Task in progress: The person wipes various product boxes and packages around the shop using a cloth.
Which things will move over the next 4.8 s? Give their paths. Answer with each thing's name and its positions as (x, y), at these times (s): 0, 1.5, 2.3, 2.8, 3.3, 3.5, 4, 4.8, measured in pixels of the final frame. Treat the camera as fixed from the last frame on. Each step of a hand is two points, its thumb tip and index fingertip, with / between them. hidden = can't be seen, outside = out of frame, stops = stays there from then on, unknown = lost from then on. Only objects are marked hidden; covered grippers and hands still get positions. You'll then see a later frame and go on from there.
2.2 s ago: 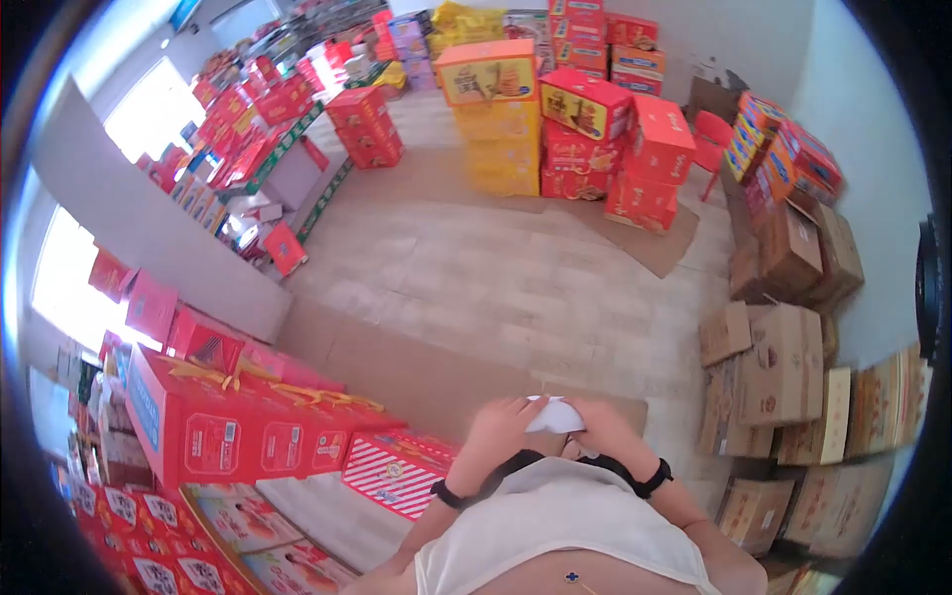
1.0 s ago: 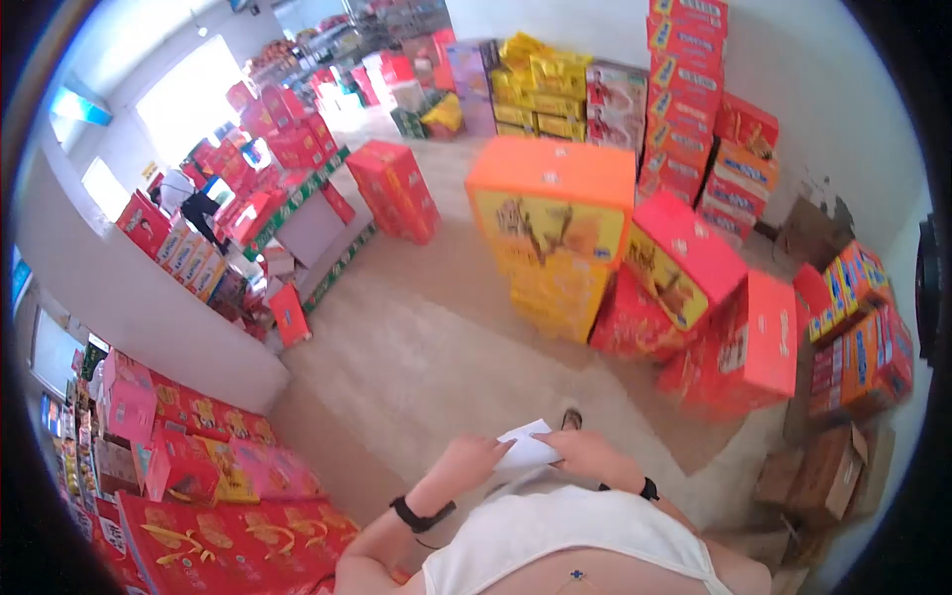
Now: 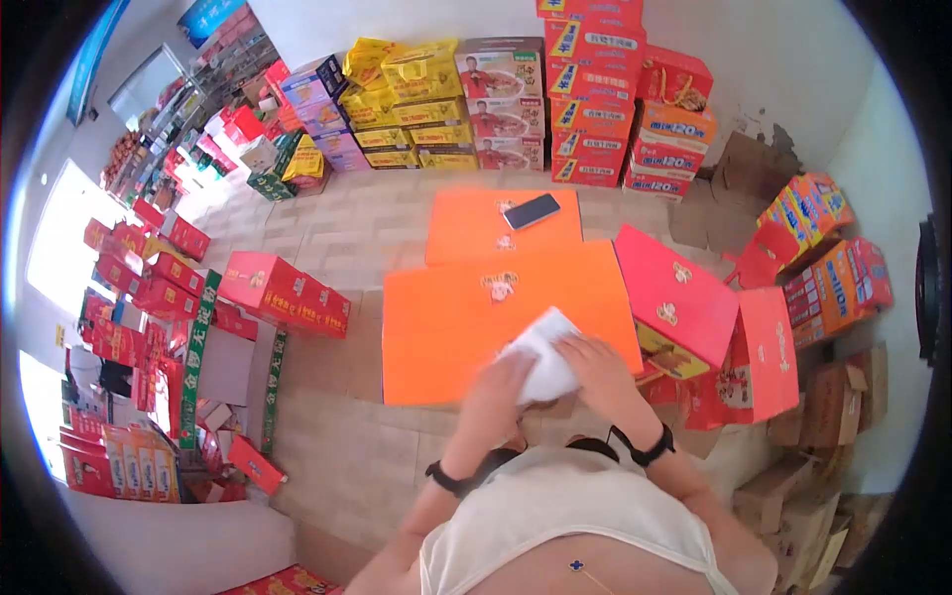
white cloth: (543, 357) (606, 338) (463, 399) (354, 462) (300, 468) (282, 413) (283, 292) (297, 161)
left hand: (512, 395)/(533, 360) (611, 368)/(614, 338) (470, 435)/(463, 397) (362, 486)/(351, 458) (309, 490)/(300, 481) (280, 429)/(275, 422) (267, 310)/(271, 290) (290, 173)/(293, 162)
right hand: (581, 376)/(560, 345) (638, 374)/(635, 336) (509, 406)/(485, 382) (383, 458)/(364, 449) (311, 460)/(307, 460) (292, 402)/(289, 407) (298, 294)/(292, 288) (301, 160)/(299, 156)

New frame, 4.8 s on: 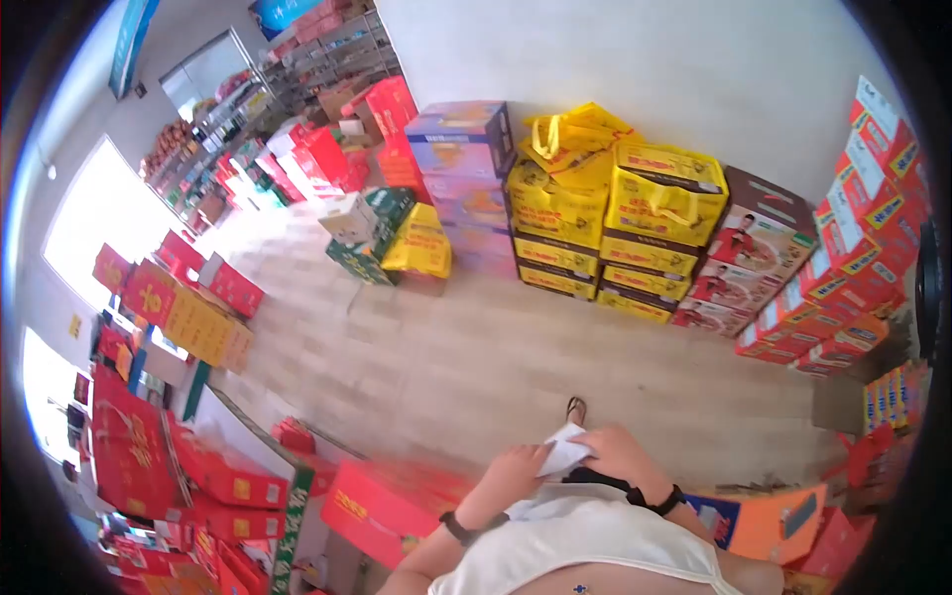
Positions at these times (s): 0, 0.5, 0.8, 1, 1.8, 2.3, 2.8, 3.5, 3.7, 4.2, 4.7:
white cloth: (564, 449) (517, 255) (474, 232) (450, 211) (445, 122) (425, 105) (473, 125) (443, 106) (454, 107) (495, 109) (487, 125)
left hand: (546, 474)/(548, 444) (506, 288)/(500, 266) (467, 251)/(465, 235) (437, 228)/(439, 215) (435, 134)/(436, 119) (421, 120)/(425, 104) (462, 138)/(476, 123) (436, 123)/(442, 110) (446, 121)/(453, 108) (487, 118)/(497, 108) (477, 134)/(488, 121)
right hand: (581, 459)/(571, 440) (531, 259)/(521, 252) (489, 226)/(478, 223) (464, 206)/(454, 204) (446, 133)/(445, 123) (437, 109)/(433, 100) (468, 135)/(473, 125) (447, 109)/(449, 110) (456, 113)/(458, 113) (500, 115)/(503, 112) (495, 132)/(494, 130)

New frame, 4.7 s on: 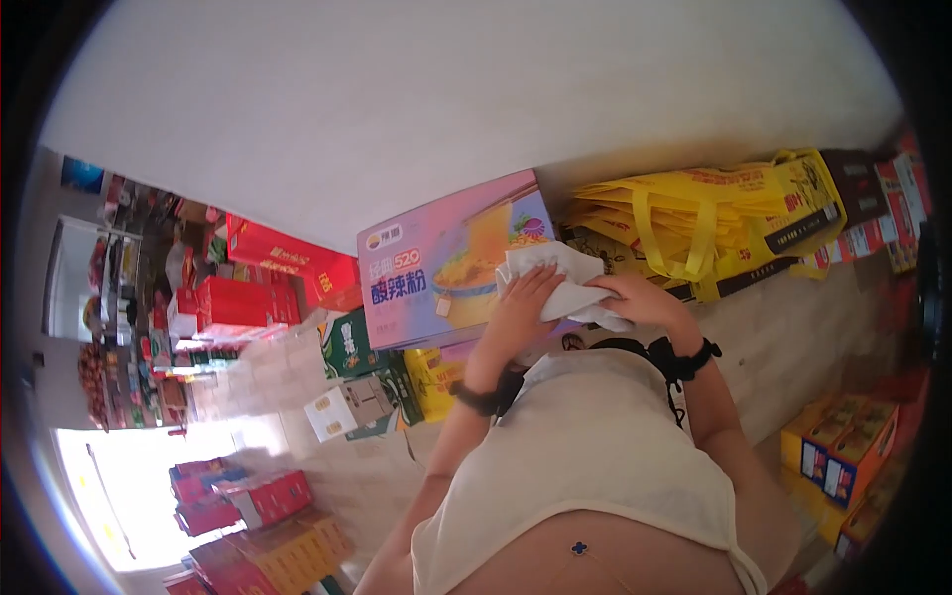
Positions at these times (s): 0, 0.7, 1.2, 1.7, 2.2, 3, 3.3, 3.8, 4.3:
white cloth: (562, 283) (428, 258) stops
left hand: (553, 313)/(558, 271) (440, 299)/(413, 274) stops
right hand: (602, 307)/(586, 289) (559, 234)/(563, 227) (558, 234)/(564, 229) (561, 234)/(564, 233) (559, 229)/(564, 226) (556, 214)/(558, 217) (550, 211)/(559, 212) (553, 215)/(557, 217) (560, 232)/(559, 226)

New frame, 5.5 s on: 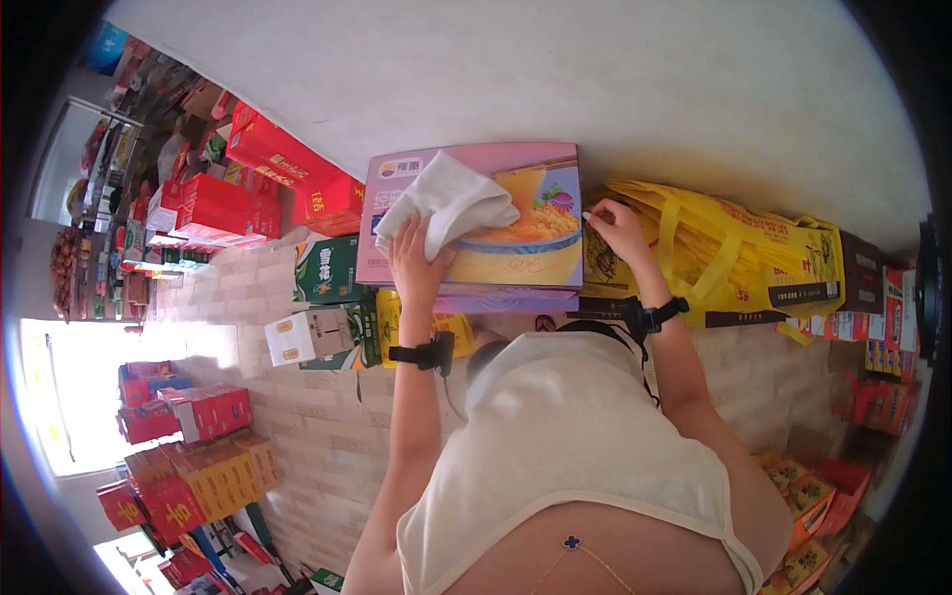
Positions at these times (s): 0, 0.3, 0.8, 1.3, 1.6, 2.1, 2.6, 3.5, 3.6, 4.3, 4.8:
white cloth: (448, 202) (522, 224) (529, 207) (404, 221) (377, 271) (458, 270) (452, 277) (388, 291) stops
left hand: (442, 246)/(423, 216) (507, 269)/(512, 227) (511, 242)/(527, 203) (386, 255)/(393, 212) (361, 320)/(364, 277) (442, 295)/(460, 268) (444, 312)/(454, 278) (222, 488)/(244, 475) (229, 485)/(249, 473) (205, 450)/(230, 445) (208, 479)/(224, 476)
right hand: (585, 220)/(589, 221) (568, 214)/(571, 202) (540, 225)/(545, 203) (413, 267)/(413, 222) (398, 306)/(374, 276) (479, 318)/(466, 281) (473, 325)/(464, 286) (407, 322)/(400, 300) stops

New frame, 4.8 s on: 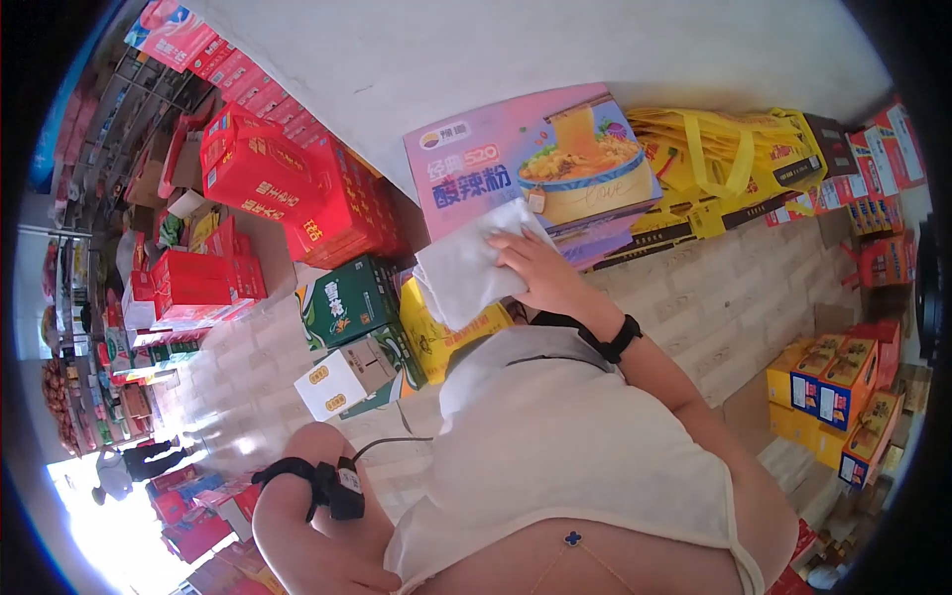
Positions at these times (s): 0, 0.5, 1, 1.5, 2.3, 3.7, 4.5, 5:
white cloth: (478, 262) (478, 263) (479, 262) (479, 261) (645, 215) (677, 226) (426, 198) (446, 241)
left hand: (364, 587)/(388, 571) (364, 584)/(385, 568) (375, 566)/(390, 548) (372, 560)/(381, 544) (396, 308)/(399, 308) (548, 278)/(559, 222) (406, 223)/(373, 182) (437, 303)/(420, 271)
right hand: (510, 286)/(503, 267) (512, 291)/(500, 268) (516, 292)/(499, 266) (514, 292)/(497, 266) (640, 243)/(656, 225) (662, 237)/(674, 217) (433, 209)/(408, 180) (449, 273)/(437, 264)

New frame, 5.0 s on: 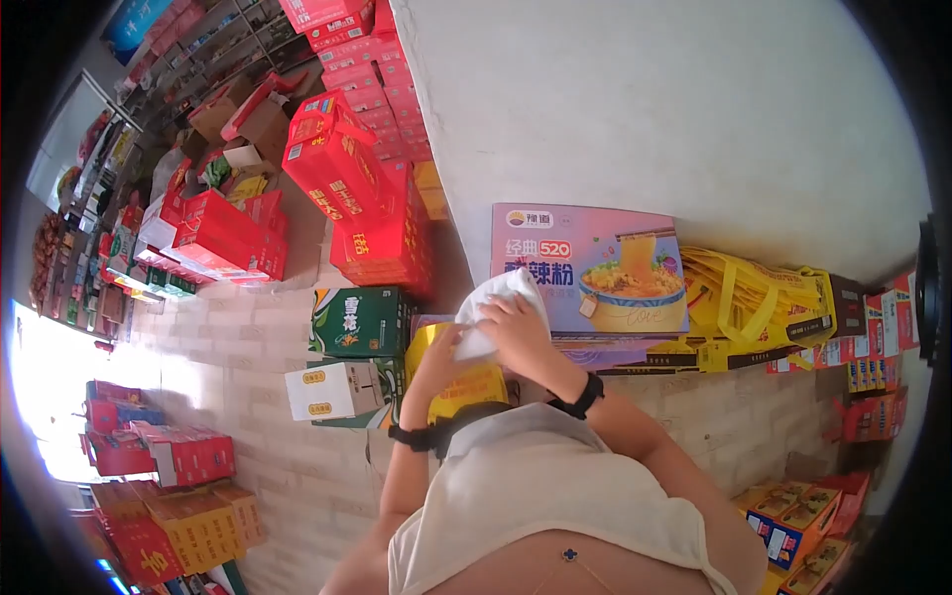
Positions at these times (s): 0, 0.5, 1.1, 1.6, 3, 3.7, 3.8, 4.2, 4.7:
white cloth: (500, 311) (509, 320) (654, 330) (553, 388) (245, 570) (192, 549) (182, 540) (159, 509) (120, 481)
left hand: (471, 362)/(466, 328) (494, 357)/(479, 335) (637, 364)/(637, 344) (564, 421)/(546, 404) (264, 586)/(255, 583) (199, 554)/(196, 550) (192, 550)/(189, 546) (162, 515)/(162, 512) (128, 486)/(120, 485)
right hand: (493, 340)/(486, 329) (509, 347)/(496, 333) (671, 358)/(653, 341) (572, 396)/(549, 393) (250, 567)/(244, 567) (187, 545)/(186, 544) (182, 539)/(180, 539) (156, 501)/(157, 503) (119, 475)/(118, 478)

